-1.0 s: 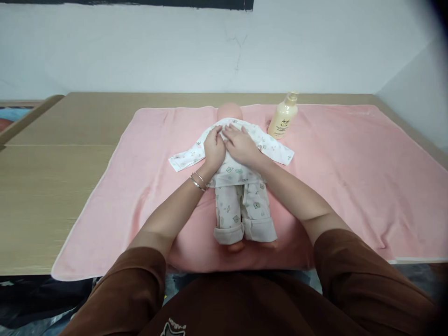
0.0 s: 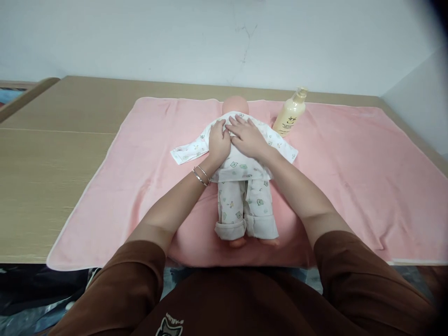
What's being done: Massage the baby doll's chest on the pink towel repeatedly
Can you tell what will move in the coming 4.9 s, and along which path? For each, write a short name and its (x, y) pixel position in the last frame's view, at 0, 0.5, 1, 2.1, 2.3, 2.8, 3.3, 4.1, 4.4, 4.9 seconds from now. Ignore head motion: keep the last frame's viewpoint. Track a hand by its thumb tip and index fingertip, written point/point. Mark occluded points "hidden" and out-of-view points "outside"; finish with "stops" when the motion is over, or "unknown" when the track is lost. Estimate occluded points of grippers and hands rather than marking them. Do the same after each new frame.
right hand: (232, 137)/(224, 126) (236, 131)/(229, 121) (234, 134)/(233, 120) (243, 126)/(243, 119) (241, 131)/(245, 119) (241, 127)/(242, 121) (241, 130)/(239, 129) (240, 131)/(243, 122) (239, 129)/(241, 122) (241, 125)/(246, 119)

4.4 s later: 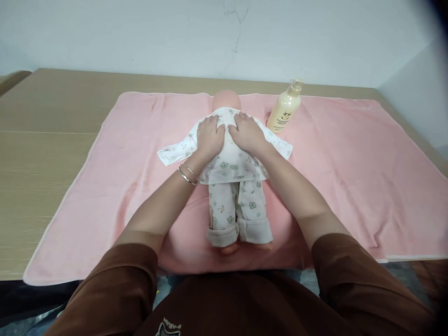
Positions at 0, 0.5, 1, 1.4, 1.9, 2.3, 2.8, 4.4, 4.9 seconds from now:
left hand: (221, 125)/(221, 118) (224, 129)/(223, 117) (226, 131)/(221, 118) (224, 130)/(219, 118) (220, 126)/(219, 119) (219, 123)/(220, 115) (209, 106)/(213, 97) (75, 292)/(60, 308) (111, 272)/(88, 301)
right hand: (231, 127)/(233, 119) (232, 122)/(239, 116) (235, 122)/(237, 121) (233, 126)/(234, 126) (232, 128)/(234, 125) (232, 119)/(232, 108) (221, 131)/(218, 119) unknown

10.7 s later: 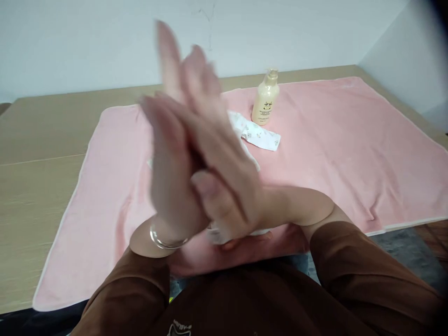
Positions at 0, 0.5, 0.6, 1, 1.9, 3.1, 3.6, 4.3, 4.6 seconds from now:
right hand: (176, 132)/(148, 62) (259, 97)/(214, 37) (247, 102)/(211, 48) (205, 126)/(189, 112) (208, 133)/(198, 123) (216, 122)/(219, 110) (217, 133)/(213, 115) (217, 125)/(218, 115) (219, 126)/(218, 132)

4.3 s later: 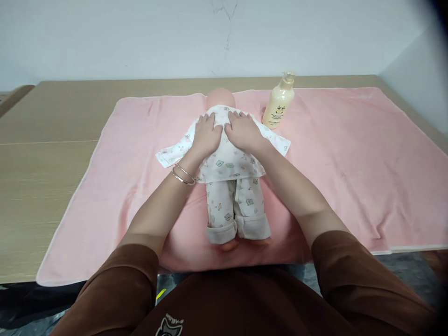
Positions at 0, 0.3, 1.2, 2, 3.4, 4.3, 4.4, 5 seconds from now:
left hand: (222, 128)/(219, 115) (214, 120)/(217, 114) (219, 124)/(221, 120) (219, 126)/(220, 125) (218, 131)/(217, 135) (220, 128)/(222, 133) unknown
right hand: (228, 124)/(229, 114) (229, 125)/(228, 132) (226, 129)/(229, 116) (227, 124)/(228, 114) (227, 120)/(232, 124) stops

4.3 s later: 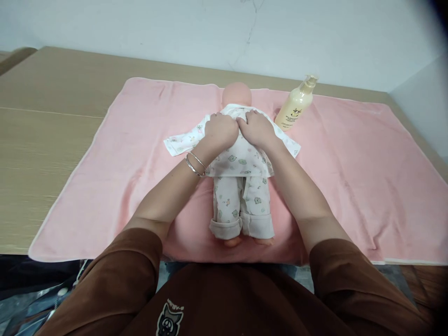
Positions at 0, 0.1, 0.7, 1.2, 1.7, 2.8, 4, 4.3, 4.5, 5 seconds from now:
right hand: (239, 116)/(243, 121) (239, 116)/(241, 121) (237, 113)/(243, 123) (241, 113)/(240, 121) (236, 121)/(240, 128) (239, 119)/(242, 114) (240, 116)/(244, 112) (238, 117)/(242, 119) (239, 115)/(243, 116) (238, 116)/(241, 109)

